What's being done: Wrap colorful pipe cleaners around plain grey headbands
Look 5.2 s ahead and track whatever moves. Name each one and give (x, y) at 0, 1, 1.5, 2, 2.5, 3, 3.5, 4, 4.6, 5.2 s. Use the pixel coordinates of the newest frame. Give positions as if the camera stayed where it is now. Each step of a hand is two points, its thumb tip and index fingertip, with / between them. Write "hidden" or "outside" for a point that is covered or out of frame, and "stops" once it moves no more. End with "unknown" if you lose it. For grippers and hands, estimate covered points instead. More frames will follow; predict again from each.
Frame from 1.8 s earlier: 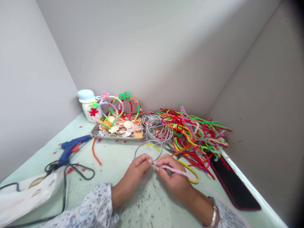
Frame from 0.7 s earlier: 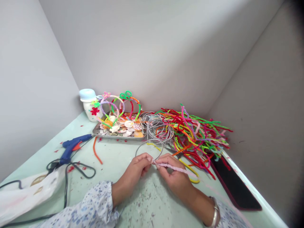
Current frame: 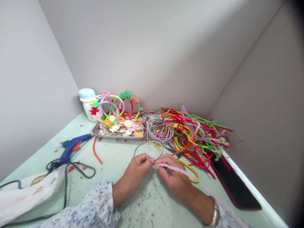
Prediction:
pale pink pipe cleaner: (192, 177) (192, 184) (203, 171) (203, 140) (180, 120) (164, 117) (158, 124) (156, 129) (150, 129) (149, 134)
left hand: (154, 159)/(151, 166) (153, 160)/(155, 164) (152, 162)/(155, 166) (154, 166)/(156, 171) (154, 167)/(156, 171) (154, 168)/(155, 170) (154, 169)/(154, 172) (154, 169)/(154, 174) (153, 169)/(153, 172) (152, 167)/(152, 168)

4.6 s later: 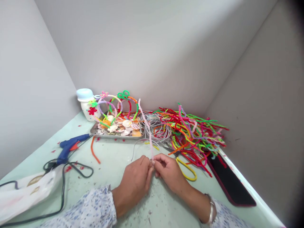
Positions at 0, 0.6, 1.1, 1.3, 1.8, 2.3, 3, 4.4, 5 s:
thin grey headband: (147, 139) (147, 139) (146, 139) (146, 139) (148, 138) (146, 137) (150, 133) (153, 143) (153, 141)
pale pink pipe cleaner: (148, 129) (147, 133) (147, 135) (147, 135) (150, 136) (154, 133) (148, 134) (146, 137) (147, 137)
left hand: (151, 167)/(151, 171) (149, 166)/(150, 167) (151, 169)/(151, 171) (151, 169)/(151, 172) (153, 173)/(155, 175) (152, 170)/(153, 173) (153, 168)/(151, 170) (152, 163)/(154, 166) (153, 162)/(156, 166)
right hand: (153, 160)/(151, 162) (154, 165)/(153, 158) (154, 163)/(153, 160) (154, 164)/(151, 160) (157, 168)/(147, 161) (157, 164)/(150, 156) (158, 159)/(157, 152) (155, 161)/(153, 164) (155, 160)/(155, 161)

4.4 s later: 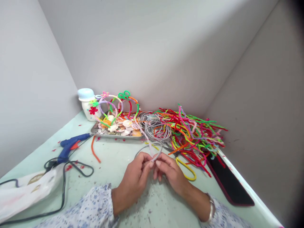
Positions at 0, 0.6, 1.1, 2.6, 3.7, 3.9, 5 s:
thin grey headband: (153, 143) (153, 141) (153, 139) (152, 140) (150, 136) (149, 136) (153, 137)
pale pink pipe cleaner: (146, 137) (148, 137) (148, 136) (150, 136) (157, 140) (157, 140) (178, 193)
left hand: (153, 162)/(154, 165) (153, 161)/(156, 166) (152, 162)/(155, 164) (151, 160)/(152, 166) (146, 155)/(147, 160) (146, 156)/(147, 162) (147, 157)/(148, 162)
right hand: (155, 161)/(153, 164) (155, 159)/(155, 161) (153, 160)/(155, 162) (153, 161)/(153, 161) (157, 168)/(154, 165) (158, 173)/(156, 171) (157, 175)/(152, 173)

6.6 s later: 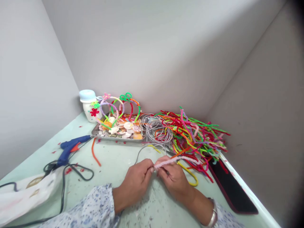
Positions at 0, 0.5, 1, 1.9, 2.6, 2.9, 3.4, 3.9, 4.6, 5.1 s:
pale pink pipe cleaner: (177, 159) (175, 151) (175, 150) (175, 150) (172, 147) (171, 146) (172, 147) (173, 146) (172, 146) (171, 144)
left hand: (153, 167)/(152, 175) (153, 169)/(152, 176) (154, 172)/(153, 178) (154, 175)/(154, 180) (153, 168)/(153, 167) (152, 168)/(155, 168) (152, 167)/(155, 166) (152, 166)/(154, 168) stops
right hand: (158, 167)/(154, 170) (157, 166)/(156, 170) (155, 167)/(157, 171) (155, 167)/(155, 173) (162, 163)/(158, 160) (162, 162)/(159, 160) (161, 163)/(160, 161) (160, 164)/(159, 164) stops

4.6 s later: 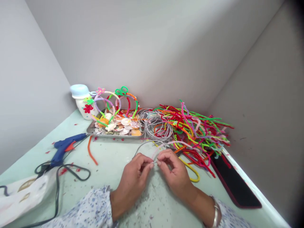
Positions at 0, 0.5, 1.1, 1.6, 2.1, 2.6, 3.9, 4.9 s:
pale pink pipe cleaner: (172, 142) (172, 140) (169, 138) (167, 135) (163, 143) (168, 151) (179, 146) (177, 149)
left hand: (151, 163)/(153, 166) (150, 163)/(152, 167) (151, 162)/(152, 162) (149, 161)/(152, 163) (143, 155)/(145, 157) (145, 156)/(147, 159) (150, 161)/(152, 165) (149, 162)/(152, 168)
right hand: (160, 162)/(159, 162) (161, 162)/(161, 161) (157, 163)/(151, 159) (154, 164)/(153, 166) (160, 171)/(158, 164) (154, 177)/(154, 178) (156, 166)/(154, 169) (157, 166)/(154, 165)

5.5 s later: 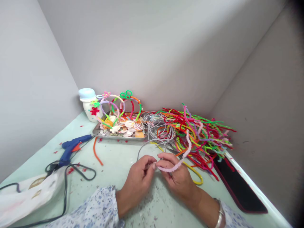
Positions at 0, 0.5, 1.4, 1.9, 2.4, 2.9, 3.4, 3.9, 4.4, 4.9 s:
pale pink pipe cleaner: (182, 160) (182, 156) (172, 142) (173, 144) (169, 141) (167, 141) (166, 139) (169, 141) (165, 141) (165, 141)
left hand: (154, 164)/(158, 165) (155, 165)/(158, 170) (156, 168)/(158, 171) (157, 169)/(158, 172) (157, 169)/(159, 175) (157, 170)/(159, 175) (156, 167)/(157, 170) (157, 168)/(157, 172) (155, 166)/(155, 172) (153, 166)/(153, 172)
right hand: (163, 167)/(155, 164) (161, 166)/(157, 167) (162, 165)/(160, 169) (162, 165)/(160, 168) (161, 165)/(161, 170) (161, 164)/(161, 170) (170, 154)/(170, 159) (163, 156)/(164, 166) (161, 158)/(162, 166) (160, 158)/(161, 166)

